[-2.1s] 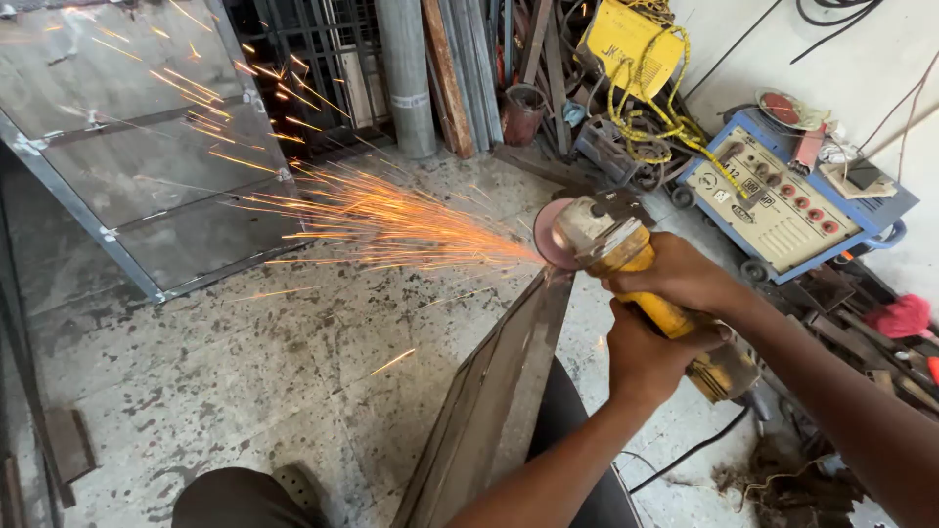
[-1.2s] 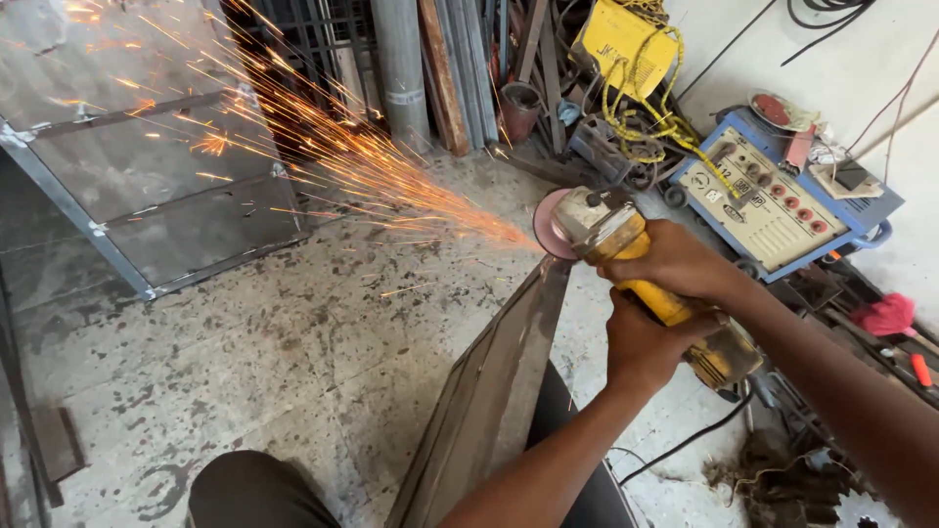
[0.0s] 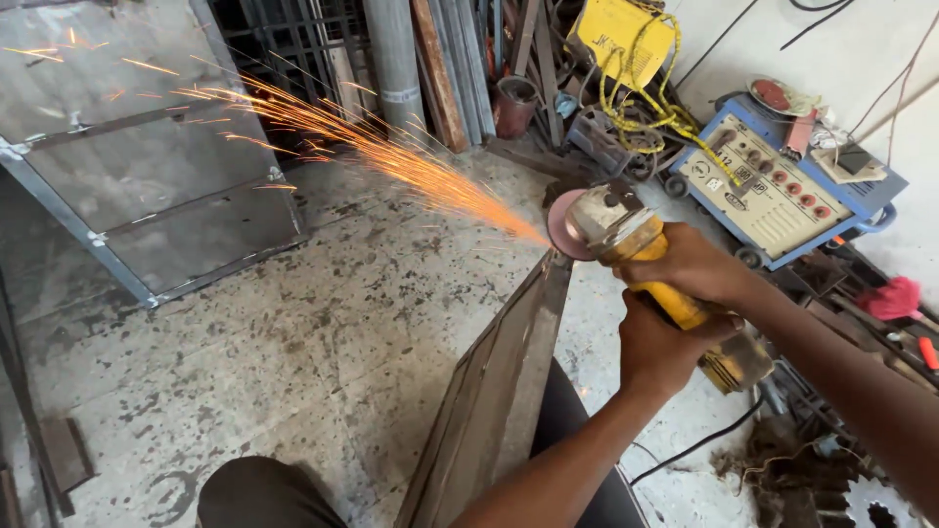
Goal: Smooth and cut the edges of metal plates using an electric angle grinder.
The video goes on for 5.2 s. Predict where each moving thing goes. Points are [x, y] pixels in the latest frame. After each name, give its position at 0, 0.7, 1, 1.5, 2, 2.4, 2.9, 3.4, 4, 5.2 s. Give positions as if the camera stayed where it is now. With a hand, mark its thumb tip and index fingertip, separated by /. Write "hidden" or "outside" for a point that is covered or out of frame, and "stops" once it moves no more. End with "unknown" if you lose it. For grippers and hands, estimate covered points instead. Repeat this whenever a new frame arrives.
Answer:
left hand: [735, 323]/[662, 289] [747, 334]/[663, 288] [743, 334]/[670, 296] [737, 331]/[680, 303] [745, 326]/[690, 297] [739, 313]/[678, 291] [743, 320]/[692, 299] [738, 342]/[683, 300] [727, 334]/[684, 297] [726, 320]/[671, 286]
right hand: [626, 277]/[623, 263] [638, 293]/[633, 275] [636, 286]/[632, 270] [629, 269]/[636, 271] [625, 270]/[628, 270] [621, 262]/[634, 270] [629, 262]/[633, 267] [641, 268]/[646, 266] [626, 273]/[624, 263] [616, 272]/[617, 256]

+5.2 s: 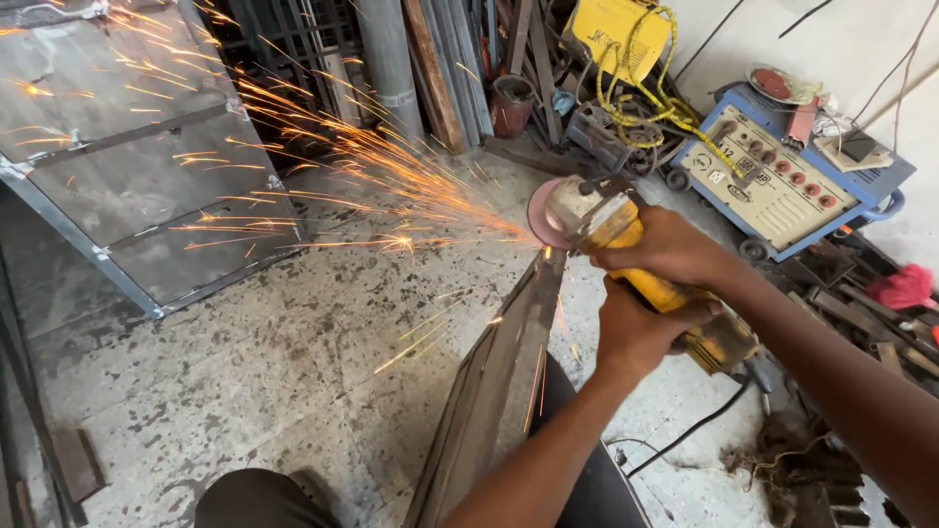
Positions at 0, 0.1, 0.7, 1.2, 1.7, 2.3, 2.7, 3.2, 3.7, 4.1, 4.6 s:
yellow angle grinder: [646, 270] [645, 272] [647, 253] [667, 242] [659, 244] [655, 248] [658, 251] [598, 315] [562, 328] [564, 320] [570, 314]
left hand: [711, 308]/[658, 275] [721, 312]/[661, 274] [697, 257]/[692, 247] [711, 245]/[699, 234] [698, 252]/[685, 247] [702, 261]/[680, 254] [704, 265]/[684, 254] [638, 364]/[596, 348] [569, 385]/[531, 308] [572, 382]/[535, 307] [600, 374]/[541, 294]
right hand: [601, 264]/[604, 248] [603, 268]/[599, 235] [576, 248]/[598, 242] [599, 221]/[624, 224] [595, 212]/[601, 231] [600, 217]/[606, 241] [603, 219]/[613, 241] [602, 284]/[588, 296] [571, 310]/[544, 311] [574, 307]/[541, 310] [582, 301]/[549, 306]

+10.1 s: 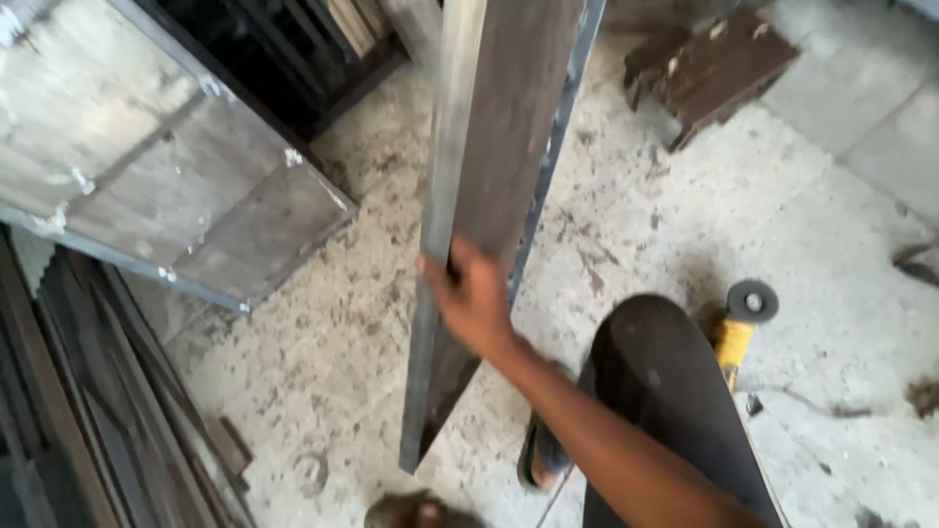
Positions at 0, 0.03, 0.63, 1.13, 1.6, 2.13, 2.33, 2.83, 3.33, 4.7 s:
framed steel plate panel: [491, 191] [490, 190] [393, 372] [360, 488] outside [409, 508] [412, 516] [426, 488] outside outside
right hand: [418, 261]/[428, 268] [412, 281]/[421, 281] [513, 306]/[509, 302] [305, 470]/[309, 430] [265, 501]/[289, 480] [342, 414]/[376, 411] [349, 412]/[378, 404] [382, 413]/[403, 405] [393, 422]/[419, 414] [355, 454]/[385, 452]

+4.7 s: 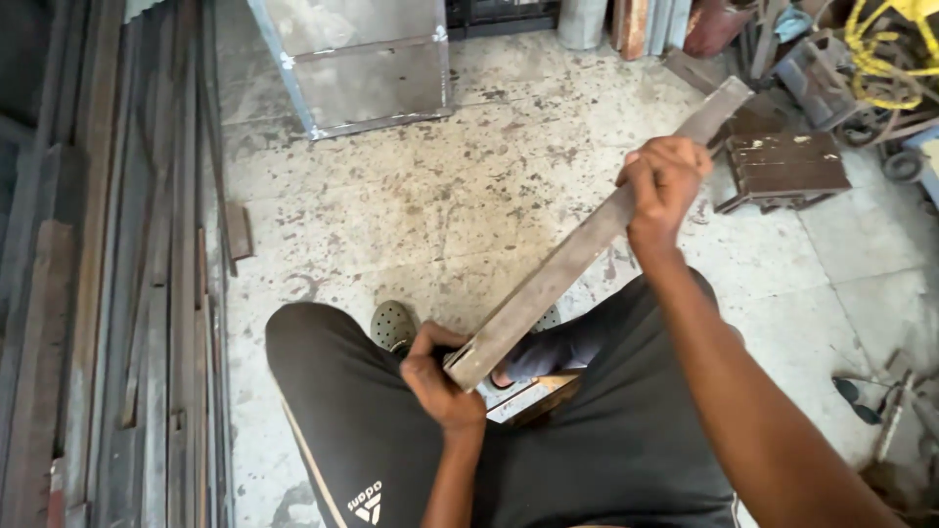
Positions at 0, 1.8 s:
left hand: [408, 359]/[465, 349] [454, 356]/[442, 306]
right hand: [625, 158]/[623, 181] [748, 371]/[747, 292]

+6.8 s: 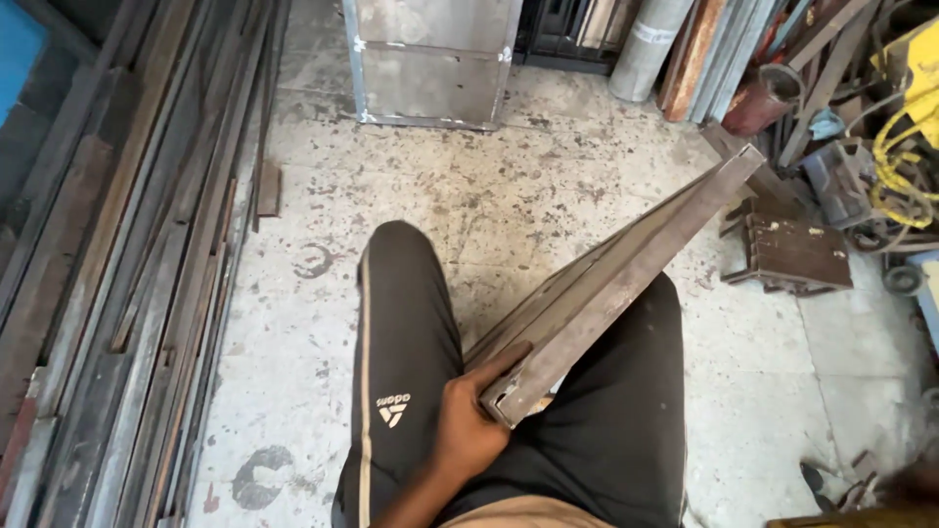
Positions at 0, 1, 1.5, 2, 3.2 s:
yellow angle grinder: hidden [895, 493] outside outside [932, 278]
framed steel plate panel: [602, 293] [649, 301] stops
right hand: outside/[847, 430] [920, 502]/[847, 459] outside outside [883, 253]/[879, 245]

